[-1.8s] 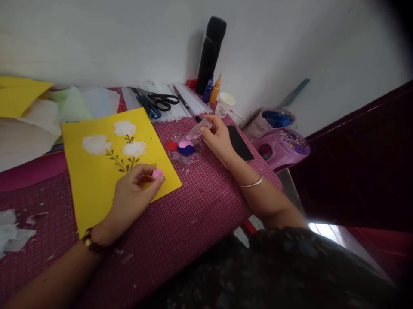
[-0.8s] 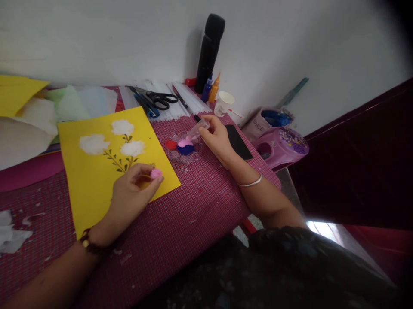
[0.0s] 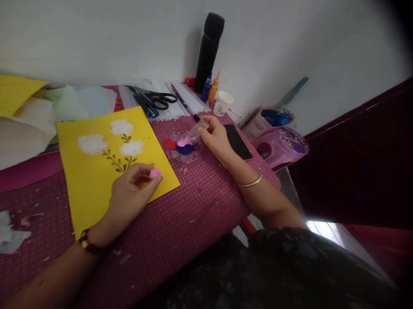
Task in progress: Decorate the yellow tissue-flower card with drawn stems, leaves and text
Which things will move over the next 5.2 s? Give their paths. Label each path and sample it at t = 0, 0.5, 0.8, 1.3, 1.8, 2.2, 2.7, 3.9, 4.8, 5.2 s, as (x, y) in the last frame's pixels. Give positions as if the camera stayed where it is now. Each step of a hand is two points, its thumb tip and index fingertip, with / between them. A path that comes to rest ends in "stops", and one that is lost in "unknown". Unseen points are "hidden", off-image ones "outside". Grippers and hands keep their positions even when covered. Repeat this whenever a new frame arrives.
clear squeeze bottle of pink paint: (196, 130) (196, 130) (195, 129) (196, 130) (197, 129) (196, 129) (196, 130) (191, 133) (187, 136) (188, 137)
right hand: (199, 129)/(198, 119) (199, 128)/(199, 118) (200, 128)/(200, 118) (199, 127)/(200, 117) (200, 126)/(199, 117) (199, 127)/(199, 117) (199, 128)/(198, 118) (190, 137)/(191, 110) (189, 140)/(190, 118) (190, 141)/(189, 123)

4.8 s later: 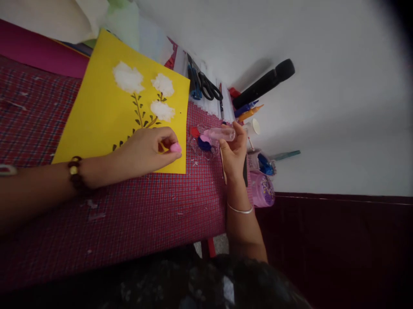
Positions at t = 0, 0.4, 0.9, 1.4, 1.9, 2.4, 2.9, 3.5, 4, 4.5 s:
right hand: (221, 140)/(233, 122) (219, 140)/(227, 125) (219, 140)/(226, 124) (217, 141)/(225, 122) (217, 142)/(224, 124) (223, 140)/(234, 124) stops

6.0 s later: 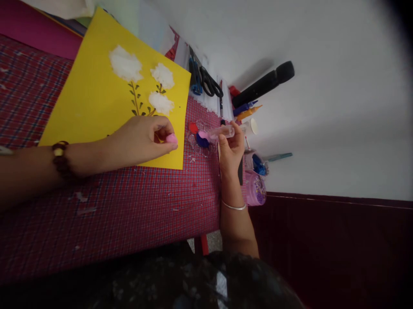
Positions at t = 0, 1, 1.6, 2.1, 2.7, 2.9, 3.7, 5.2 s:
clear squeeze bottle of pink paint: (221, 132) (218, 133) (217, 132) (222, 132) (201, 139) (199, 138) (230, 152) hidden
pink nozzle cap: (172, 139) (172, 139) (171, 140) (172, 139) (177, 141) (174, 133) (218, 105) hidden
left hand: (177, 142)/(169, 142) (176, 142)/(168, 143) (177, 142)/(169, 142) (177, 141)/(170, 141) (182, 146)/(178, 145) (177, 135)/(176, 133) (225, 118)/(211, 126) (123, 49)/(98, 44)
right hand: (221, 136)/(232, 120) (216, 139)/(227, 121) (217, 138)/(226, 122) (228, 135)/(230, 120) (207, 142)/(207, 129) (200, 147)/(206, 133) (235, 155)/(203, 157) (123, 125)/(104, 146)

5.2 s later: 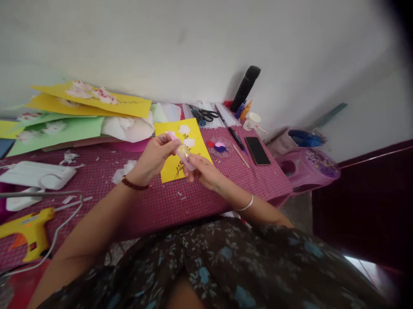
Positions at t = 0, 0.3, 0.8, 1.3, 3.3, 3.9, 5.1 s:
clear squeeze bottle of pink paint: (185, 156) (182, 158) (188, 154) (213, 166) (241, 158) stops
pink nozzle cap: (173, 138) (171, 140) (179, 142) (212, 157) (214, 159) stops
white paper cup: (252, 121) (252, 121) (252, 121) (252, 121) hidden (269, 125) (268, 147)
left hand: (182, 142)/(177, 143) (175, 143)/(176, 141) (188, 148)/(179, 148) (214, 162)/(212, 162) (220, 159)/(216, 160) stops
right hand: (188, 156)/(184, 165) (186, 153)/(177, 165) (185, 165)/(187, 160) (210, 174)/(206, 164) unknown

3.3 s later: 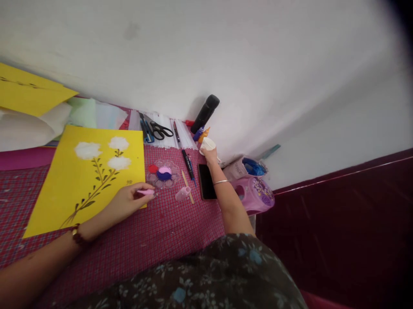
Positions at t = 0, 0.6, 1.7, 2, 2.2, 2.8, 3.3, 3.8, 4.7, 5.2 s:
clear squeeze bottle of pink paint: (183, 194) (183, 194) (183, 194) (183, 194) (183, 194) (183, 194) (183, 194) (183, 194) (145, 187) (129, 186)
pink nozzle cap: (147, 192) (147, 191) (149, 192) (149, 192) (149, 193) (149, 193) (148, 193) (149, 192) (131, 184) (107, 174)
white paper cup: hidden (217, 160) (205, 191) (205, 191) (205, 190) (212, 178) (211, 144) (210, 145) stops
left hand: (154, 194)/(153, 192) (154, 194)/(153, 192) (155, 196)/(154, 194) (155, 196)/(154, 194) (155, 196)/(154, 194) (154, 196)/(153, 193) (153, 195)/(154, 194) (155, 195)/(155, 193) (130, 186)/(127, 187) (120, 182)/(112, 182)

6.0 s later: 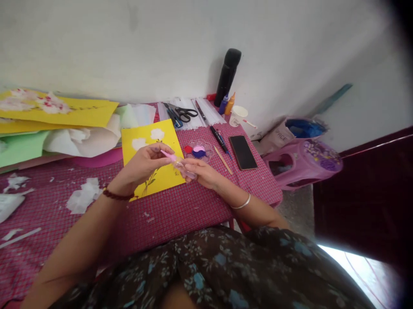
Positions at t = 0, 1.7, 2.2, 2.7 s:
clear squeeze bottle of pink paint: (187, 171) (299, 162) (303, 159) (253, 163)
pink nozzle cap: (172, 158) (323, 144) (324, 144) (268, 145)
right hand: (183, 167)/(177, 166) (288, 158)/(291, 148) (302, 153)/(305, 146) (260, 162)/(253, 151)

